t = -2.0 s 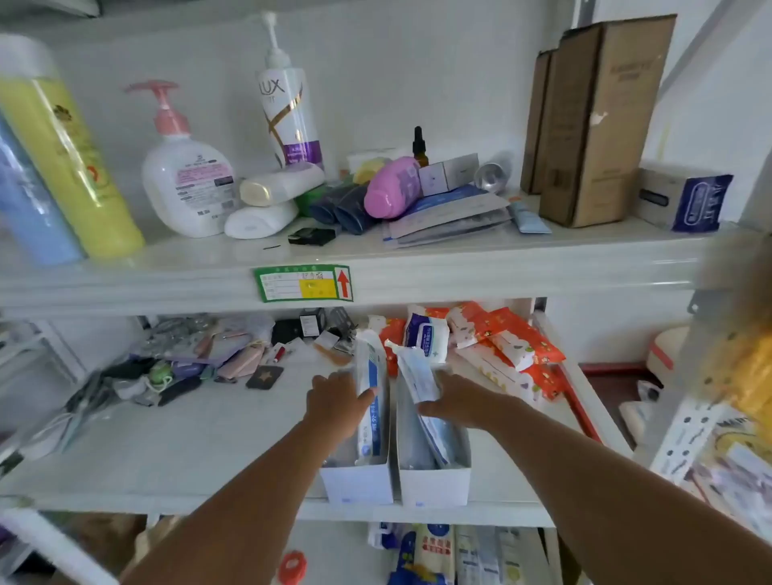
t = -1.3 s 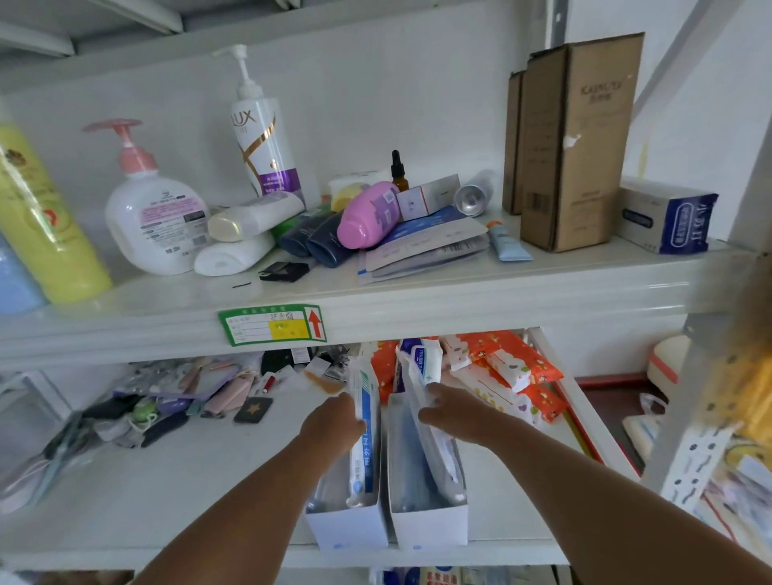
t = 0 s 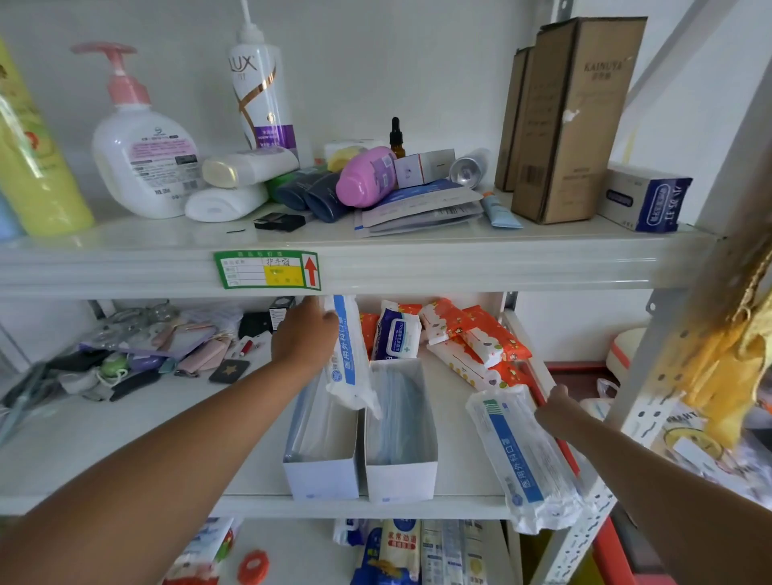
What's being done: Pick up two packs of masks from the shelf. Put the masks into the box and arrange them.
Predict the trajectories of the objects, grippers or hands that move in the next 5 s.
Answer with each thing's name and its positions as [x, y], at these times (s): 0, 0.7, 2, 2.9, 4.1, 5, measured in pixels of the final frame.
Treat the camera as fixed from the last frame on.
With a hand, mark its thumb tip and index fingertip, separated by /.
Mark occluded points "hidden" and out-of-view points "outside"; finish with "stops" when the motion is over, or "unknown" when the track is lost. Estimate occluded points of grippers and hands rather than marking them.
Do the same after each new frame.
sealed mask pack with blue stripe: [349, 356] [451, 363] [508, 421] stops
stack of blue masks: [399, 422] [399, 422] [399, 422] [383, 400] [387, 406] [376, 407]
left hand: [329, 309]/[323, 316] [425, 339]/[421, 336] [342, 412]/[325, 385] [343, 403]/[333, 399] [342, 416]/[337, 406] [349, 412]/[348, 400]
right hand: [530, 410]/[553, 392] [450, 340]/[440, 346] [382, 395]/[396, 374] [405, 410]/[406, 408] [401, 407]/[406, 409] [386, 396]/[389, 400]

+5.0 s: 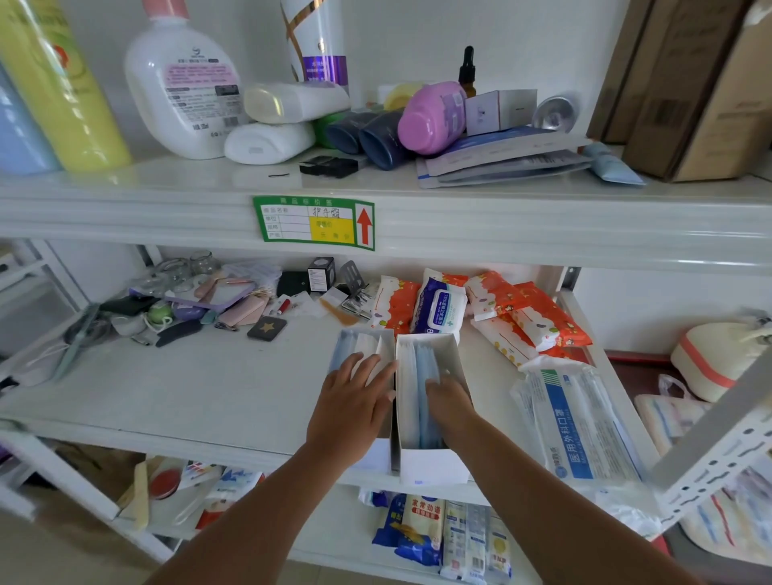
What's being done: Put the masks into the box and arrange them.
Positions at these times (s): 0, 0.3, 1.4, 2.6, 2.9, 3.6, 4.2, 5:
stack of blue masks: [427, 392] [419, 391] [439, 388] [515, 400] [500, 411] [498, 413] [505, 415] [505, 415]
left hand: [388, 386]/[387, 372] [394, 391]/[396, 384] [389, 397]/[395, 385] [386, 394]/[393, 383] [385, 393]/[394, 382] [385, 392]/[386, 376] [376, 386]/[361, 367] [378, 387]/[368, 364]
right hand: [427, 373]/[430, 377] [414, 373]/[424, 376] [449, 368]/[447, 373] [531, 392]/[525, 384] [509, 400]/[514, 390] [485, 392]/[496, 396] [459, 370]/[472, 340] [414, 393]/[417, 375]

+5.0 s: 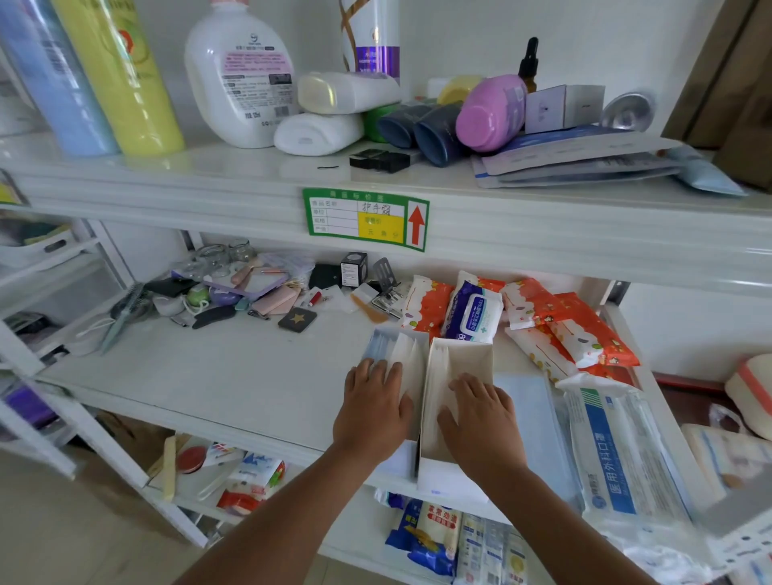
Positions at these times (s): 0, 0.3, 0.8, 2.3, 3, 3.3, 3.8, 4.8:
stack of white masks: [405, 352] [405, 352] [412, 352] [413, 367] [403, 334] [429, 340] [466, 353] [459, 374]
left hand: [408, 390]/[398, 365] [405, 391]/[401, 367] [412, 393]/[411, 364] [399, 390]/[402, 358] [387, 338]/[376, 304] [411, 344]/[401, 308] [449, 352]/[442, 334] [452, 386]/[434, 354]
right hand: [445, 401]/[449, 381] [445, 400]/[448, 385] [446, 399]/[448, 388] [450, 400]/[447, 398] [458, 395]/[451, 393] [480, 375]/[464, 379] [481, 359]/[472, 354] [473, 417]/[480, 386]

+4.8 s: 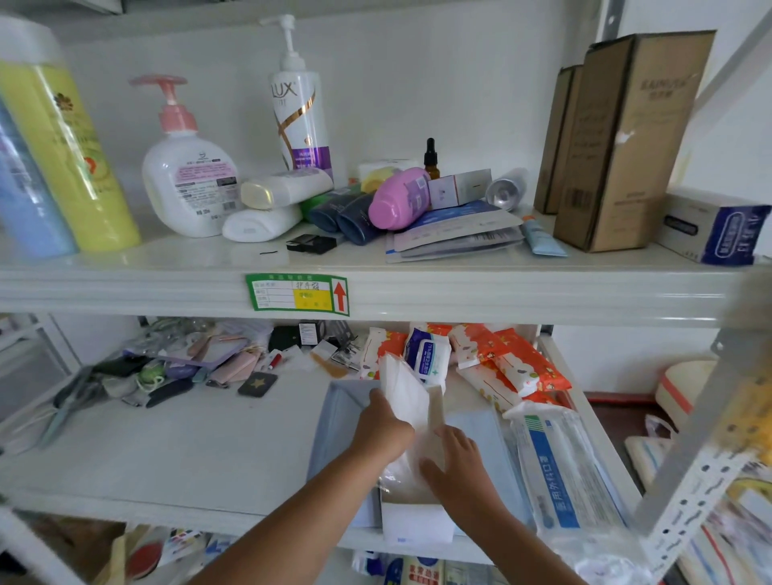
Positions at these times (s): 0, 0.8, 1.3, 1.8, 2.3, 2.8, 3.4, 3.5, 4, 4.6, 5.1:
stack of white masks: [407, 416] [427, 404] [418, 403] [413, 409] [407, 440] stops
bundle of blue masks: [341, 434] [341, 434] [341, 434] [341, 434] [350, 407] [342, 418] stops
left hand: [403, 429]/[386, 400] [432, 430]/[406, 390] [438, 416]/[409, 391] [431, 421]/[419, 424] [359, 426]/[344, 408] [350, 442]/[325, 411] [351, 440]/[334, 410] [351, 440]/[336, 410] [350, 441]/[341, 410] [353, 451]/[348, 406] [355, 453]/[354, 405]
right hand: [425, 456]/[430, 426] [428, 465]/[423, 440] [429, 451]/[430, 427] [415, 471]/[423, 431] [425, 447]/[427, 411] [419, 451]/[422, 419] [417, 451]/[418, 422] [416, 451]/[418, 424] stops

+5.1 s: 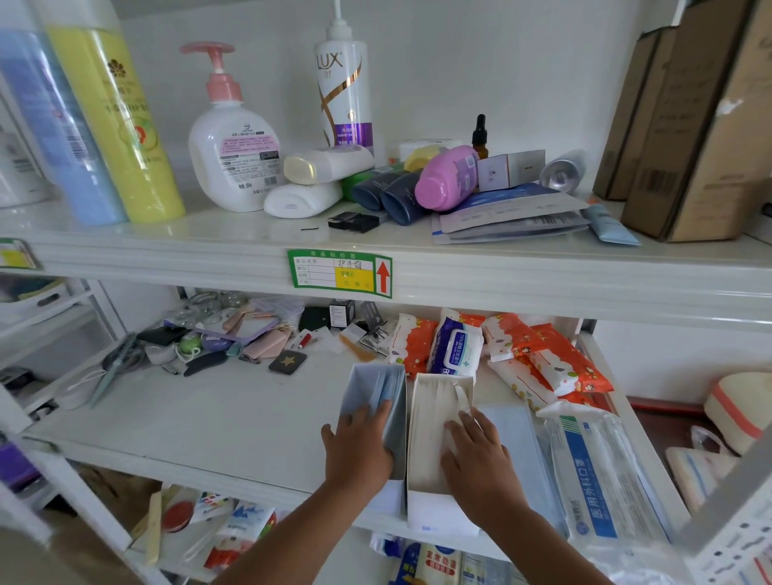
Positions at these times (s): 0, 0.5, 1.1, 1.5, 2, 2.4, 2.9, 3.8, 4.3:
stack of blue masks: [525, 456] [525, 456] [525, 456] [525, 456] [525, 456] [525, 456] [517, 476] [520, 471] [522, 471]
left hand: [382, 438]/[384, 390] [386, 438]/[372, 385] [379, 442]/[376, 413] [371, 432]/[371, 400] [367, 434]/[371, 376] [380, 431]/[367, 387] [370, 437]/[350, 385] [372, 425]/[353, 383] [374, 427]/[355, 387]
right hand: [445, 444]/[445, 421] [445, 444]/[445, 423] [445, 443]/[445, 424] [446, 443]/[447, 422] [485, 426]/[487, 403] [517, 461]/[546, 438] [508, 458]/[529, 449] [482, 459]/[515, 437] [477, 448]/[519, 424]

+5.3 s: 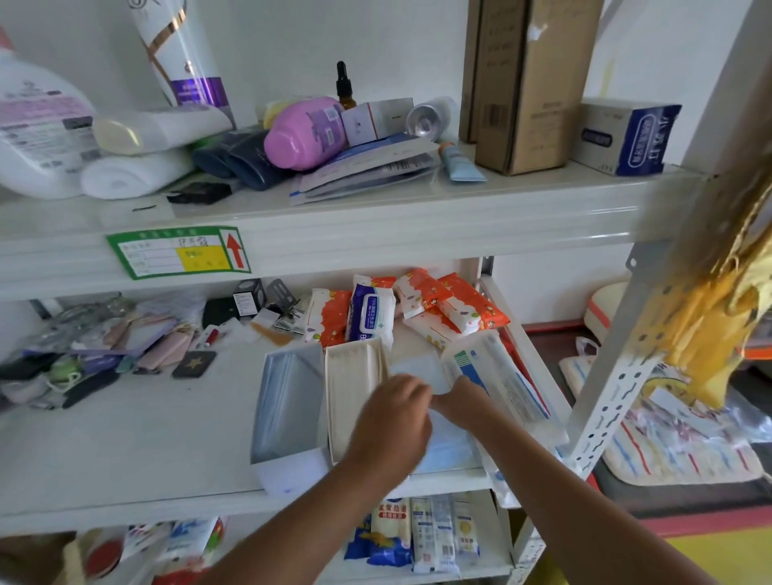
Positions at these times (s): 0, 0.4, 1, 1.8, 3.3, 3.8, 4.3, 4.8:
stack of blue masks: [438, 413] [424, 396] [411, 390] [410, 332] [269, 401] [281, 399] [275, 410] [274, 406]
open pale blue box: [293, 466] [293, 466] [293, 466] [293, 466] [293, 466] [293, 466] [293, 466] [179, 503]
left hand: [422, 407]/[431, 394] [450, 448]/[433, 387] [437, 509]/[412, 440] [444, 378]/[422, 345] [276, 375]/[293, 386] [274, 396]/[279, 401] [248, 392]/[232, 384] [242, 409]/[234, 419]
right hand: [433, 394]/[447, 393] [440, 394]/[445, 404] [409, 408]/[420, 417] [409, 337]/[417, 342] [271, 368]/[295, 361] [270, 370]/[301, 358] [273, 382]/[292, 353] [292, 412]/[302, 420]

